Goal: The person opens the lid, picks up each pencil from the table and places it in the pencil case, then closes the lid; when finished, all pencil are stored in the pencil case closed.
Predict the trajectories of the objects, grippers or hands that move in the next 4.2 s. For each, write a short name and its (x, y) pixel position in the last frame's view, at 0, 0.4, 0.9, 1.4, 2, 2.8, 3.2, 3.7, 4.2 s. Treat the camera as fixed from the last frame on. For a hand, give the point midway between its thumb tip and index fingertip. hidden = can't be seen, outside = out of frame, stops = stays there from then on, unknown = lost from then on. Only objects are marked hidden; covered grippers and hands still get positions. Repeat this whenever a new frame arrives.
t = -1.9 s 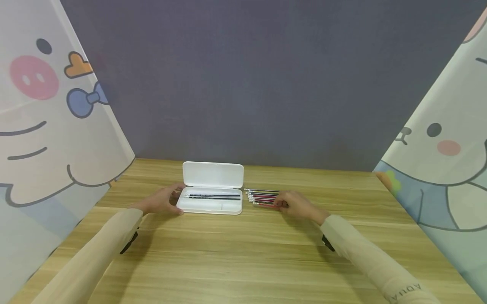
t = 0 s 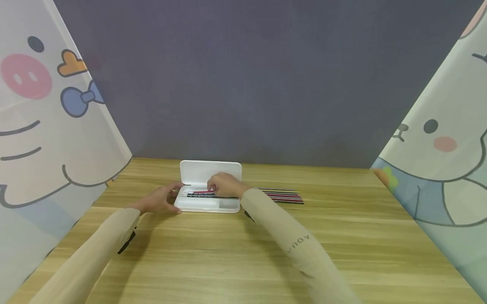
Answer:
right hand: (211, 194) (205, 194) (203, 197) (206, 194) (219, 194) (253, 200) (264, 205) (270, 205) (270, 205)

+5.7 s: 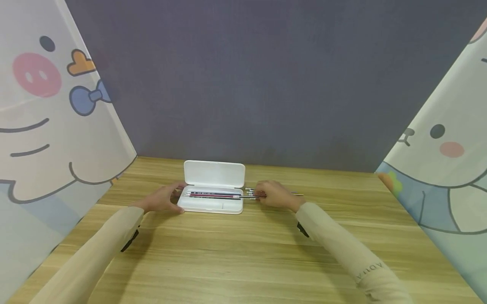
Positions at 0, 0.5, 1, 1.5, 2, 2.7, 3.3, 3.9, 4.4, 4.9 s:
dark pencil: (260, 197) (238, 195) (221, 192) (214, 193) stops
right hand: (256, 201) (236, 198) (218, 195) (206, 195) (205, 197) (209, 195) (234, 195) (260, 200) (273, 203) (275, 205)

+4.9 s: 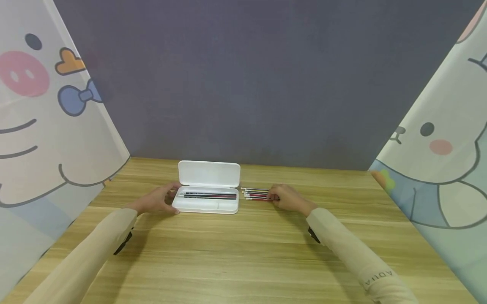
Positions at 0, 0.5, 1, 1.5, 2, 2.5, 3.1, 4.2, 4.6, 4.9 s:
red pencil: (273, 200) (274, 202) (272, 200) (258, 196) (234, 196) (218, 193) (208, 194) stops
right hand: (271, 204) (270, 204) (269, 203) (256, 199) (232, 197) (215, 195) (202, 198) (207, 196) (222, 195) (239, 196)

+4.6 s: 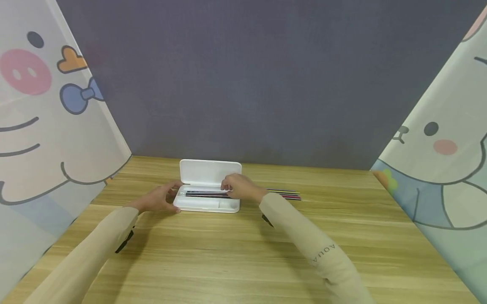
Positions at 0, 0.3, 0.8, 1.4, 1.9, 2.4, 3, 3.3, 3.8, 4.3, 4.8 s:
dark pencil: (273, 198) (273, 198) (273, 198) (273, 198) (273, 198) (270, 197) (251, 193) (237, 193) (225, 190) (214, 191) (209, 193)
right hand: (224, 194) (240, 195) (258, 199) (269, 200) (268, 201) (267, 200) (249, 196) (235, 196) (222, 194) (209, 194) (202, 195)

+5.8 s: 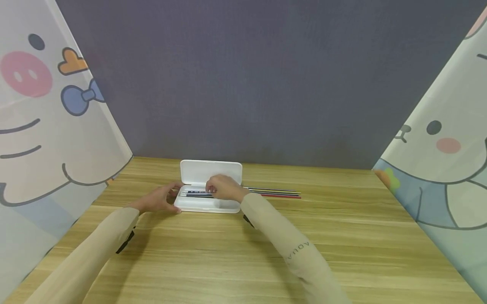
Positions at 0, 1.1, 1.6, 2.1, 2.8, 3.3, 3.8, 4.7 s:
red pencil: (273, 196) (273, 196) (273, 196) (273, 196) (273, 196) (266, 193) (243, 194) (214, 193)
right hand: (207, 195) (250, 199) (264, 199) (270, 199) (269, 200) (261, 197) (240, 198) (212, 194)

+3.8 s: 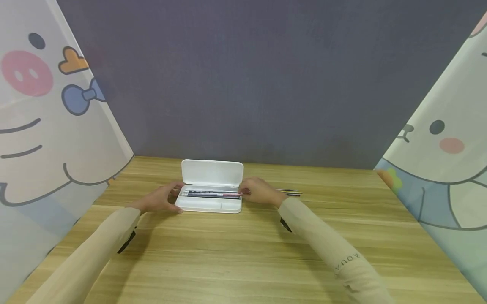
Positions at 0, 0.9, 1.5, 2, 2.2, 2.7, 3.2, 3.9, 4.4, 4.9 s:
red pencil: (244, 194) (216, 192) (211, 193) stops
right hand: (241, 198) (213, 194) (204, 194) (205, 194) (208, 194) (222, 195) (244, 195) (267, 195) (271, 197) (270, 198)

